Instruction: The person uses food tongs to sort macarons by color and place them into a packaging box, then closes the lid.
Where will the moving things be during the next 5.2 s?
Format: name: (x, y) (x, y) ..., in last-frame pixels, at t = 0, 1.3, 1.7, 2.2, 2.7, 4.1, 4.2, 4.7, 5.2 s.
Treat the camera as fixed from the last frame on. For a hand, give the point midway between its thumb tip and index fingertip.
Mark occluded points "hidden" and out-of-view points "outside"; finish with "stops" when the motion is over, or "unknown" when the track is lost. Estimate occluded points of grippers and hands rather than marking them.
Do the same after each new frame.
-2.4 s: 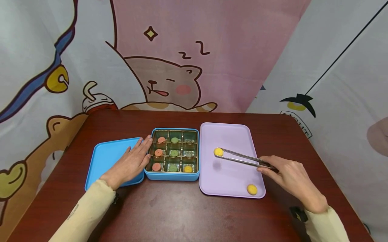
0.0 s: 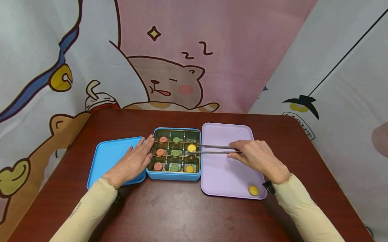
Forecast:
metal food tongs: (224, 150) (243, 157) (258, 166) (277, 177) (287, 187) (286, 179) (283, 177) (273, 169) (273, 168)
yellow macaron: (253, 191) (253, 191) (253, 191) (253, 191) (253, 191) (250, 176) (249, 173) (238, 165) (235, 164)
right hand: (233, 153) (255, 163) (268, 171) (285, 181) (294, 192) (297, 183) (294, 180) (283, 172) (282, 172)

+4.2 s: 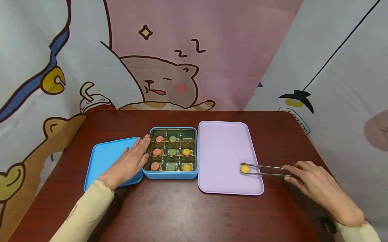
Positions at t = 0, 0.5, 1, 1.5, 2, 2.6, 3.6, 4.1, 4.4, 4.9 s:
metal food tongs: (279, 172) (269, 165) (269, 164) (266, 162) (254, 152) (235, 139) (220, 133) (220, 134) (220, 134) (234, 134)
yellow macaron: (245, 169) (235, 162) (231, 161) (231, 159) (219, 149) (202, 137) (189, 135) (186, 140) stops
right hand: (290, 175) (279, 168) (278, 167) (275, 166) (263, 155) (245, 141) (228, 135) (227, 135) (228, 135) (244, 137)

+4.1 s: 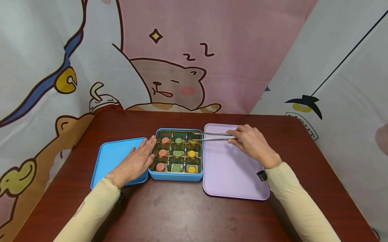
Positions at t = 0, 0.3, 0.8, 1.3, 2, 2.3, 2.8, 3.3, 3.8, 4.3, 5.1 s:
metal food tongs: (226, 136) (226, 137) (240, 137) (271, 149) (294, 159) (296, 165) (299, 169) (300, 169) (303, 172) stops
right hand: (233, 138) (233, 138) (250, 141) (281, 155) (302, 165) (303, 169) (307, 173) (308, 172) (280, 160) (231, 164) (208, 167)

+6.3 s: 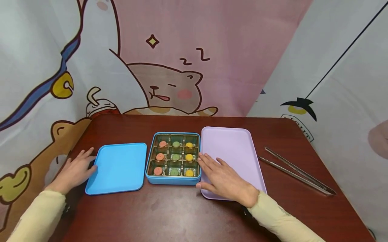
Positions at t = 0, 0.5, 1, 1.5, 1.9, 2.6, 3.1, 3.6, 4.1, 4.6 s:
blue box lid: (118, 168) (117, 163) (114, 158) (111, 142) (123, 124) (161, 113) (178, 115) (182, 114) (184, 113) (179, 120)
left hand: (99, 163) (96, 155) (97, 140) (93, 125) (101, 111) (140, 101) (156, 104) (157, 108) (154, 118) (147, 122)

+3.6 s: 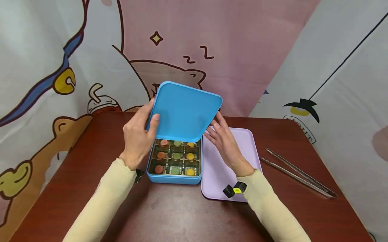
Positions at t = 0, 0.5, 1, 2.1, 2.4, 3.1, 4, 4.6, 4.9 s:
blue box lid: (185, 113) (187, 112) (183, 119) (178, 144) (177, 148) (176, 152) stops
left hand: (160, 107) (157, 116) (150, 120) (155, 140) (155, 145) (156, 148) (158, 146) (171, 138) (172, 138)

